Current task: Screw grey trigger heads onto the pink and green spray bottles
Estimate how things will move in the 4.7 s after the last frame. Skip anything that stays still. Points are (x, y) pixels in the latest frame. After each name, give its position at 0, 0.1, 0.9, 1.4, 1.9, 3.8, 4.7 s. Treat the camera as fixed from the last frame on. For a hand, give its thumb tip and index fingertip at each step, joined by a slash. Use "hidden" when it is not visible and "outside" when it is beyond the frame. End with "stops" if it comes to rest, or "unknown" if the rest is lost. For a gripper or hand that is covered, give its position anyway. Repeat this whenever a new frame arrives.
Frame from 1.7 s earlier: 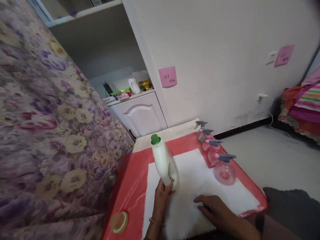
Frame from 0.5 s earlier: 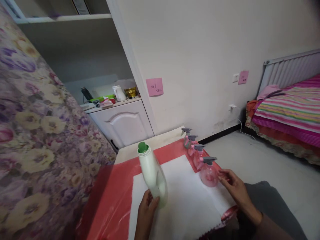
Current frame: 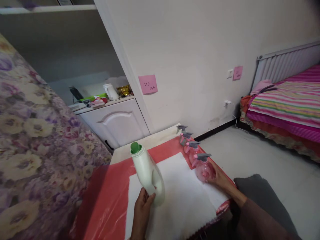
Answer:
pink spray bottle: (204, 172) (204, 171) (205, 177) (189, 198) (190, 199) (192, 201) hidden
grey trigger head with pink nozzle: (203, 157) (203, 157) (207, 162) (182, 182) (183, 181) (181, 183) (181, 184)
left hand: (156, 192)/(154, 185) (156, 193)/(154, 186) (158, 206)/(154, 201) (186, 214)/(179, 197) (187, 206)/(180, 192) (186, 189)/(182, 184) (187, 192)/(184, 186)
right hand: (205, 178)/(206, 159) (204, 179)/(206, 159) (204, 185)/(206, 166) (187, 205)/(190, 183) (189, 207)/(193, 182) (187, 201)/(188, 186) unknown

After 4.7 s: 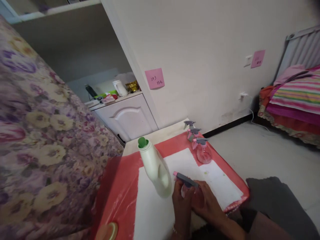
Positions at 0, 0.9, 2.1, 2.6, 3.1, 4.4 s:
grey trigger head with pink nozzle: (186, 180) (187, 181) (186, 179) (176, 176) (174, 182) (147, 210)
left hand: (192, 188)/(188, 181) (192, 190)/(189, 182) (191, 187)/(189, 182) (185, 184)/(183, 177) (183, 190)/(179, 182) (141, 216)/(147, 213)

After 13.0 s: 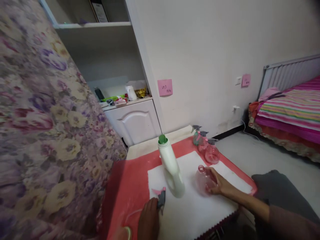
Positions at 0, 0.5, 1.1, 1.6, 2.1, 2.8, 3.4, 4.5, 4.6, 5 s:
pink spray bottle: (205, 181) (210, 189) (211, 187) (212, 187) (213, 187) (215, 187) (216, 186) (224, 190) stops
grey trigger head with pink nozzle: (161, 199) (151, 195) (184, 173) (195, 166) (203, 166) (203, 172) (206, 170) (208, 172) stops
left hand: (155, 209)/(159, 204) (153, 208)/(150, 195) (199, 175)/(183, 167) (206, 170)/(195, 165) (213, 170)/(204, 168) (211, 177)/(204, 173) (215, 178)/(209, 172) (217, 182)/(210, 171) (217, 182)/(210, 171) (207, 178)/(203, 173)
right hand: (207, 188)/(202, 170) (212, 201)/(204, 178) (215, 200)/(205, 176) (215, 199)/(205, 175) (214, 198)/(205, 175) (216, 200)/(206, 176) (215, 198)/(207, 174) (213, 182)/(209, 179) (213, 182)/(209, 179) (213, 181)/(212, 180)

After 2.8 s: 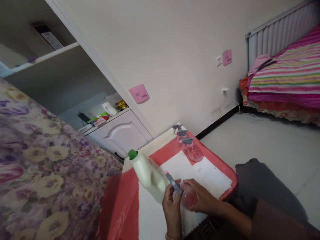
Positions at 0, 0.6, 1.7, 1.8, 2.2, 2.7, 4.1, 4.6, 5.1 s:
left hand: (181, 188)/(177, 183) (183, 189)/(181, 182) (185, 194)/(181, 181) (185, 194)/(181, 181) (174, 192)/(174, 185) (179, 183)/(178, 189) stops
right hand: (191, 209)/(183, 184) (190, 207)/(182, 182) (181, 193)/(177, 191) (182, 193)/(178, 191) (184, 192)/(181, 191) (183, 191)/(183, 190) (178, 193)/(182, 189) (178, 192)/(181, 186) (179, 192)/(180, 187)

